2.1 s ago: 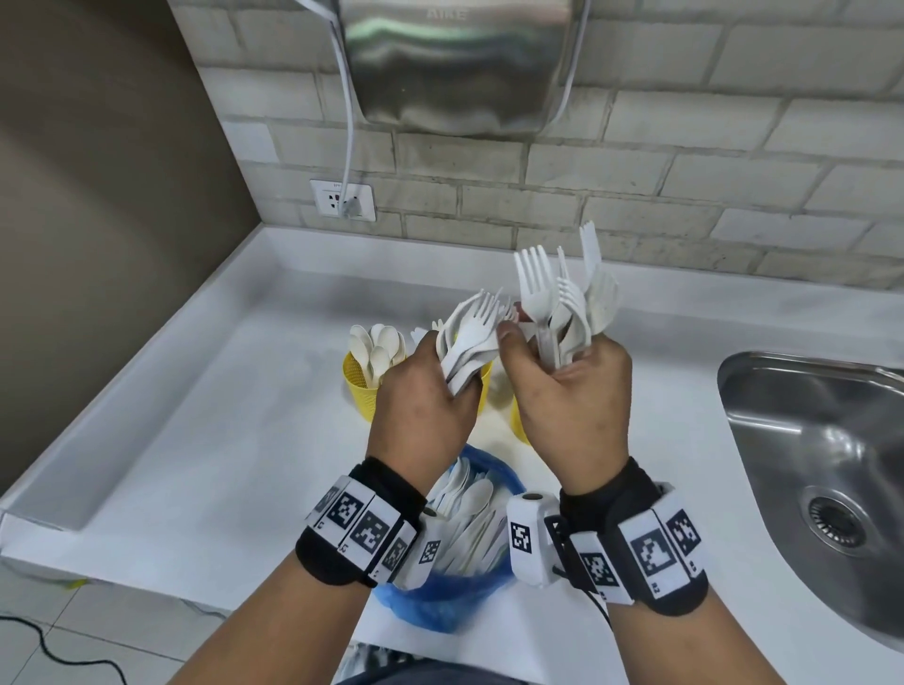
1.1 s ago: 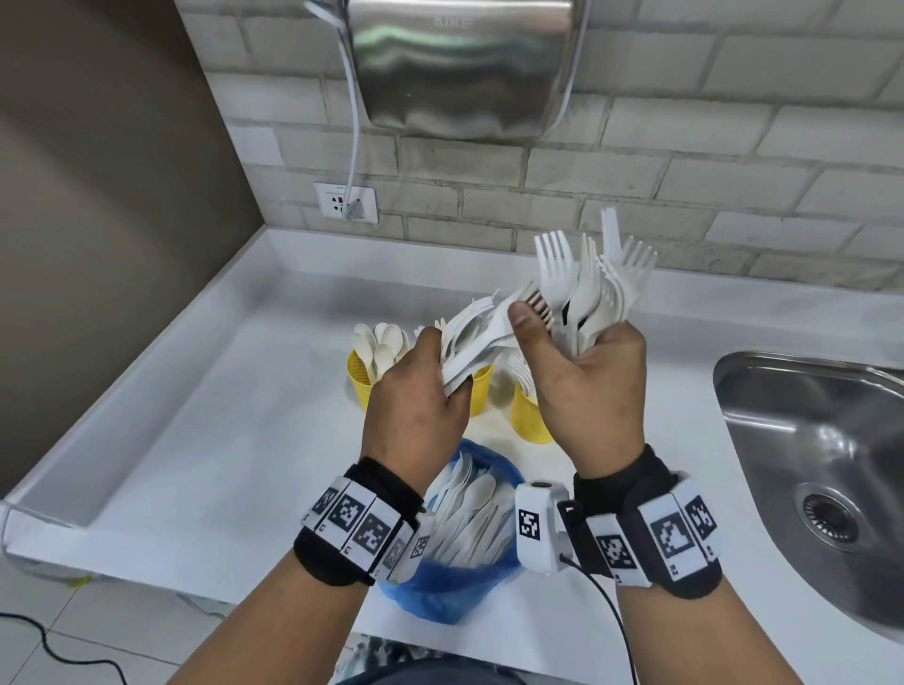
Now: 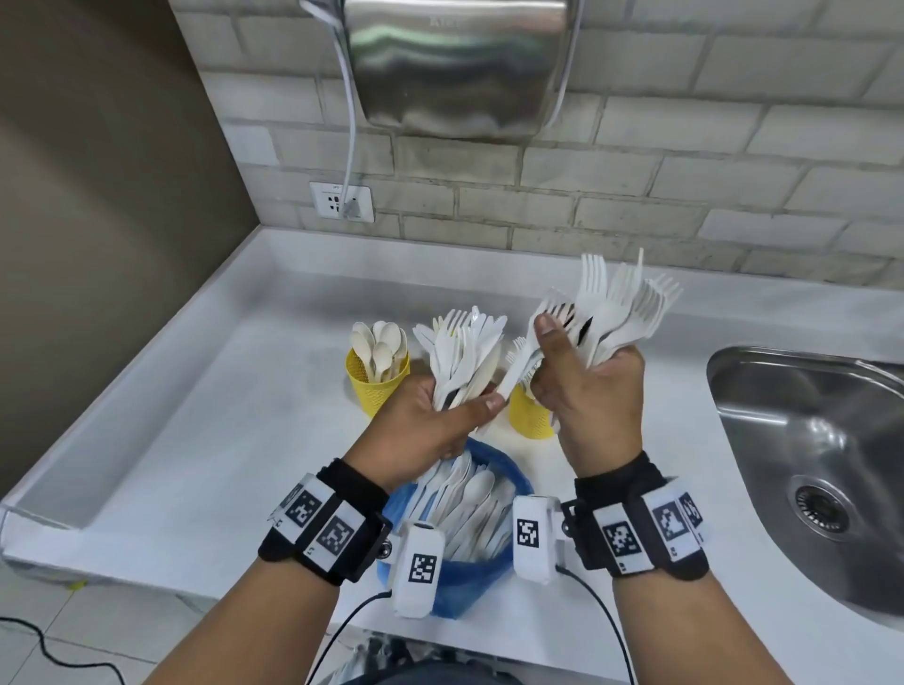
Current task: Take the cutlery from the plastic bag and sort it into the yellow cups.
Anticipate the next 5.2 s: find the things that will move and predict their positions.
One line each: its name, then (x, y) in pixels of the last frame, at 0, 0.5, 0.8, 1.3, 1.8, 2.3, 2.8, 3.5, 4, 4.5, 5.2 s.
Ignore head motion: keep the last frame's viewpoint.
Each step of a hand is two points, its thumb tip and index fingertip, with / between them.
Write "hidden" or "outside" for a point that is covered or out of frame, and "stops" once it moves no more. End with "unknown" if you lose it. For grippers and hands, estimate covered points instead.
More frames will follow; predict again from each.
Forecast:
bunch of white plastic forks: (600, 322) (621, 316) (643, 266) (542, 291) (559, 281) (616, 274) (679, 283) (572, 296) (662, 274) (645, 305) (597, 325)
bunch of white cutlery with cream knives: (460, 360) (457, 354) (469, 372) (475, 386) (486, 385) (501, 380) (495, 398) (485, 390) (474, 383) (469, 372) (481, 374)
left hand: (497, 394)/(493, 404) (487, 378)/(499, 361) (508, 410)/(497, 416) (497, 436)/(480, 445) (502, 439)/(499, 442) (509, 428)/(506, 431) (508, 426)/(511, 424) (467, 407)/(472, 373) (458, 402)/(457, 371) (479, 404)/(461, 388) (501, 409)/(494, 390)
right hand: (540, 319)/(550, 330) (584, 297)/(556, 336) (560, 275)/(569, 288) (499, 350)/(517, 356) (513, 337)/(547, 338) (543, 312)/(559, 304) (644, 264)/(631, 259) (522, 352)/(575, 387) (575, 291)/(603, 348) (558, 324)/(573, 357) (529, 337)/(540, 373)

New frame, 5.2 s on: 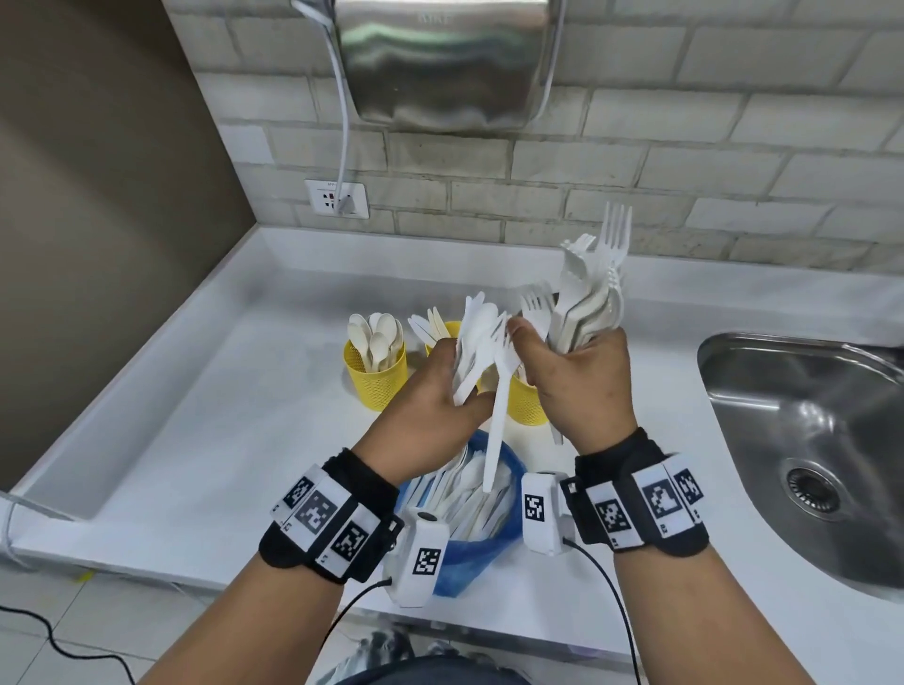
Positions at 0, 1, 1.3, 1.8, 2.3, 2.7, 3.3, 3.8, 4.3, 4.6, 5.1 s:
bunch of white plastic forks: (582, 304) (549, 320) (548, 319) (511, 291) (508, 274) (464, 240) (458, 261) (588, 265) (553, 303) (541, 308) (547, 319)
bunch of white cutlery with cream knives: (473, 356) (465, 353) (463, 347) (472, 351) (417, 325) (407, 363) (414, 357) (407, 340) (416, 339) stops
left hand: (493, 388)/(486, 371) (494, 372)/(502, 379) (489, 365)/(499, 366) (490, 367)/(503, 385) (441, 327)/(445, 357) (430, 331)/(435, 351) (438, 324)/(425, 349) (431, 324)/(424, 352) (443, 333)/(423, 361) stops
right hand: (518, 318)/(529, 351) (493, 330)/(485, 332) (517, 314)/(513, 327) (498, 320)/(486, 333) (544, 285)/(534, 301) (448, 285)/(458, 295) (440, 303)/(441, 322) (590, 278)/(588, 290) (536, 330)/(540, 327) (534, 331)/(571, 299) (548, 324)/(560, 325)

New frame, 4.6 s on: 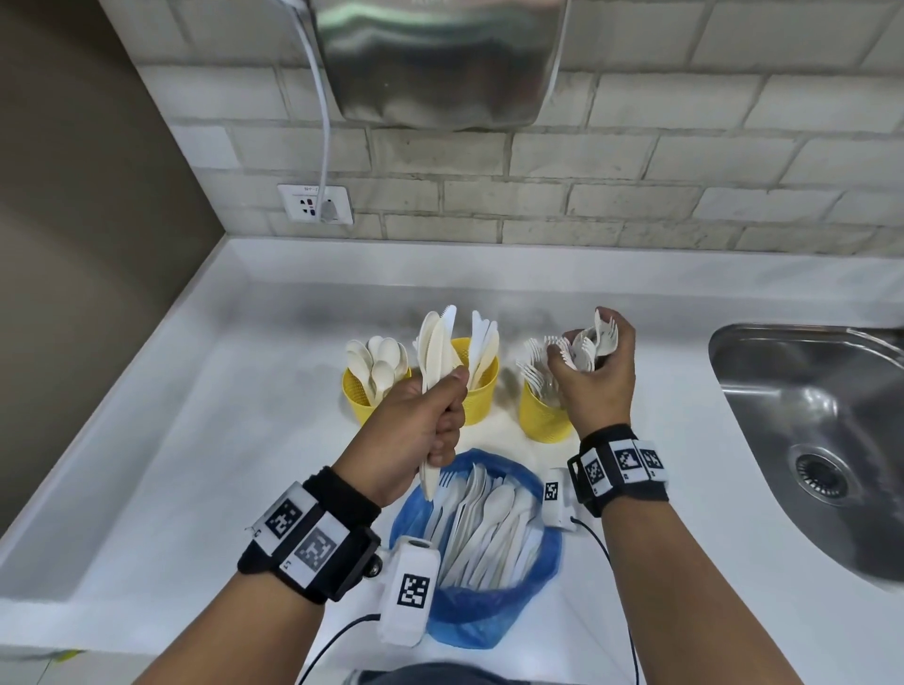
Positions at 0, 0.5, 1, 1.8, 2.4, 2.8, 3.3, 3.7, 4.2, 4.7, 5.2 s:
bunch of white plastic forks: (588, 347) (595, 361) (561, 375) stops
bunch of white cutlery with cream knives: (436, 381) (441, 382) (439, 381) (454, 372) (447, 366) (460, 380) (421, 389) (342, 380) (341, 372) (419, 344) (448, 343)
white plastic spoon: hidden hidden hidden (460, 348) (444, 345) (469, 342) (583, 325) (417, 348) (387, 383) stops
left hand: (464, 373)/(444, 409) (470, 374)/(448, 409) (468, 377)/(447, 410) (484, 368)/(489, 400) (466, 356)/(484, 402) (479, 380)/(488, 418) (415, 366)/(444, 397) (350, 352)/(368, 377) (337, 357)/(360, 375) (398, 367)/(416, 375) (407, 354)/(421, 370)
right hand: (554, 350)/(593, 313) (571, 344)/(582, 342) (568, 350)/(574, 330) (500, 326)/(492, 342) (488, 334)/(475, 335) (497, 298)/(488, 303) (618, 250)/(610, 260) (445, 312)/(445, 319) (396, 352)/(386, 332) (449, 298)/(442, 308) (468, 275)/(458, 309)

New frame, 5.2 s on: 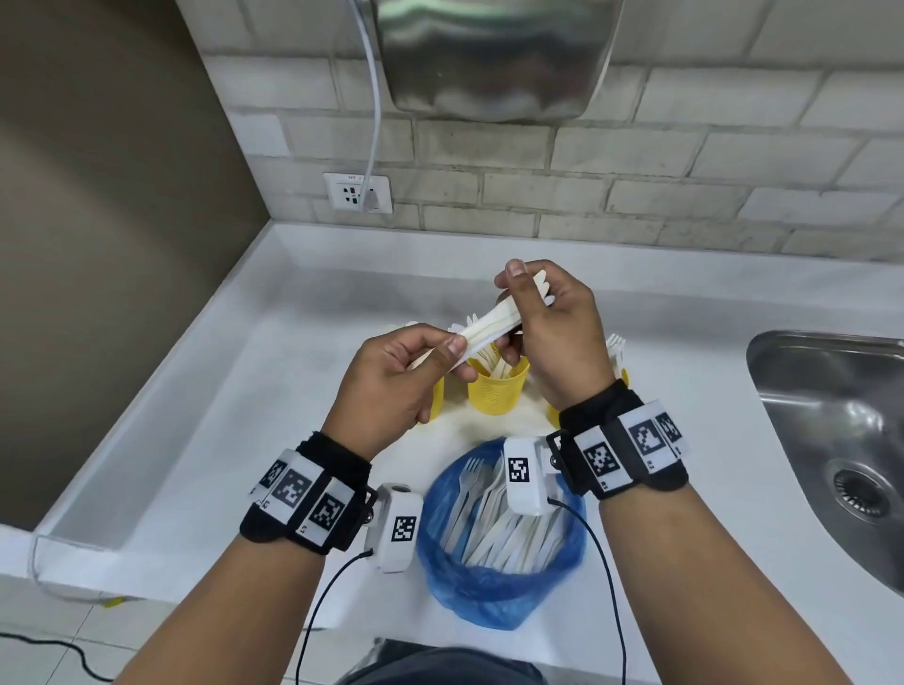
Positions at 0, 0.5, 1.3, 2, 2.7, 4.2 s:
bunch of white cutlery with cream knives: (487, 328) (484, 321) (515, 342) (518, 353) stops
bunch of mixed white spoons and forks: hidden hidden hidden (498, 506) (518, 503) (510, 499)
left hand: (450, 335)/(462, 351) (456, 331)/(457, 335) (467, 475)/(466, 466) (488, 523)/(473, 492) (535, 546)/(473, 483) (500, 525)/(487, 510)
right hand: (513, 260)/(500, 294) (525, 261)/(512, 287) (534, 279)/(536, 296) (524, 484)/(527, 504) (562, 542)/(577, 578) (528, 529)/(545, 550)

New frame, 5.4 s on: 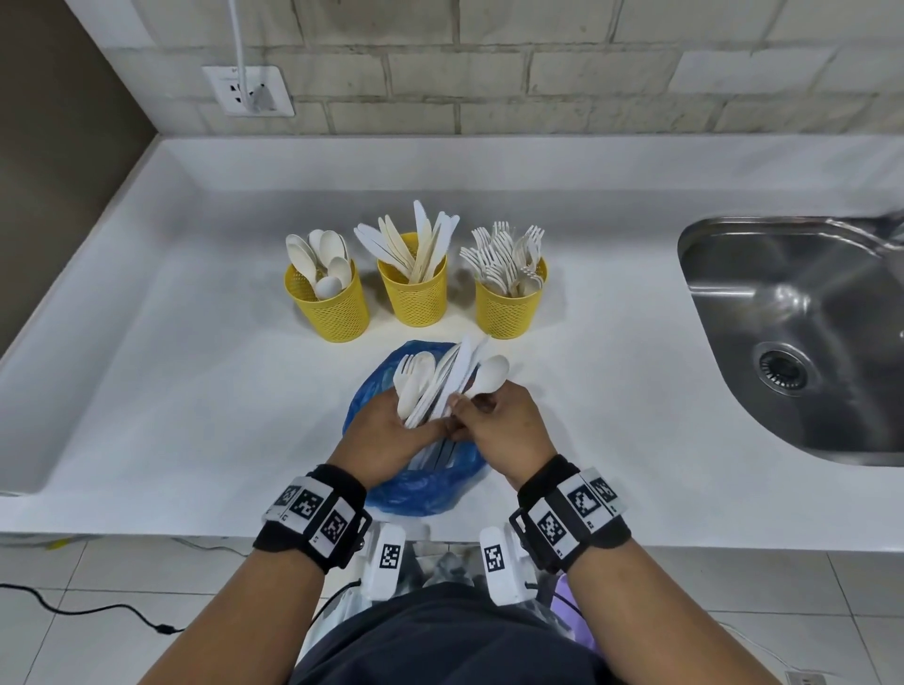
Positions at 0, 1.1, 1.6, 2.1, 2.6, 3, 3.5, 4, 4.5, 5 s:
bunch of mixed white spoons and forks: (441, 393) (429, 384) (415, 381) (417, 345) (427, 342) (425, 335) (428, 326) (434, 332) (437, 335) (431, 327)
left hand: (453, 418)/(454, 392) (441, 398)/(440, 377) (439, 383)/(444, 362) (453, 347)/(451, 327) (467, 361)/(467, 321) (473, 363)/(458, 365) (479, 354)/(471, 314) (481, 353)/(466, 351) (472, 356)/(466, 334) (460, 340)/(461, 331)
right hand: (448, 394)/(447, 397) (451, 382)/(453, 367) (434, 385)/(432, 378) (397, 404)/(411, 351) (416, 386)/(409, 362) (413, 405)/(413, 367) (412, 391)/(416, 343) (397, 405)/(393, 346) (433, 403)/(408, 358) (488, 360)/(473, 301)

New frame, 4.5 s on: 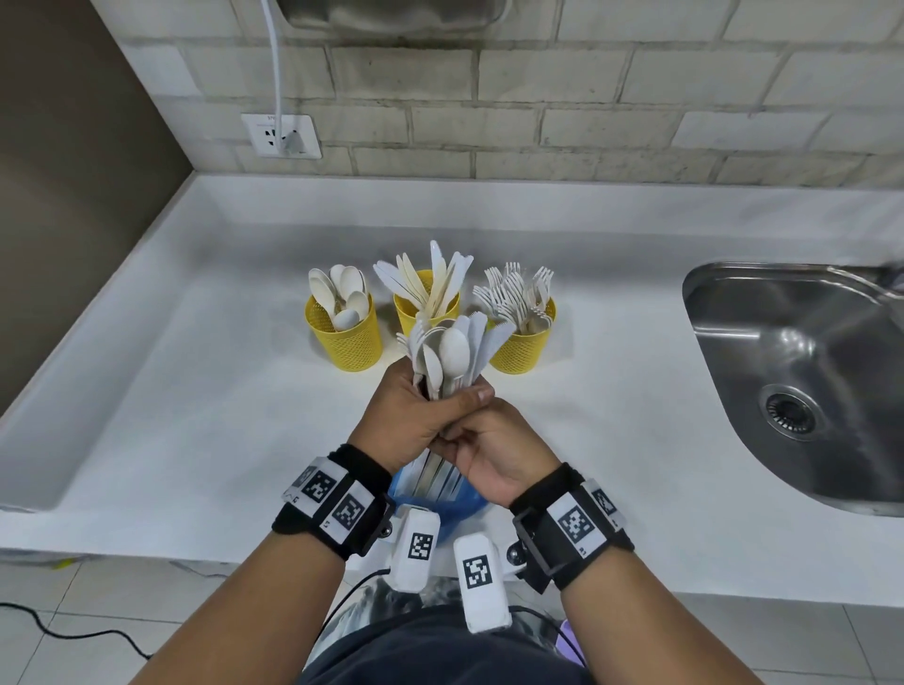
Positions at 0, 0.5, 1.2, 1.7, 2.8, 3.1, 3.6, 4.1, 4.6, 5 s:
bunch of mixed white spoons and forks: (449, 370) (445, 362) (414, 360) (361, 348) (330, 337) (315, 405) (334, 464) (306, 338) (315, 319) (333, 314)
few white plastic knives: (487, 343) (483, 336) (462, 338) (400, 321) (388, 280) (451, 285) (473, 317) (394, 339) (402, 311) (440, 268)
white plastic knife: hidden hidden hidden hidden (311, 480) (311, 480) (313, 435) (316, 381) (338, 325) (403, 271)
left hand: (483, 392)/(478, 370) (473, 377)/(474, 368) (454, 369)/(446, 350) (404, 368)/(397, 333) (356, 363)/(357, 364) (339, 425)/(327, 422) (330, 486)/(323, 476) (343, 357)/(317, 382) (349, 336)/(346, 351) (364, 336)/(375, 337)
right hand: (444, 436)/(421, 391) (499, 396)/(486, 340) (480, 340)/(479, 327) (404, 318)/(387, 299) (400, 254)/(392, 275) (489, 246)/(470, 247) (489, 277)/(473, 287) (363, 322)/(360, 327) (389, 271)/(396, 284) (462, 223)/(446, 224)

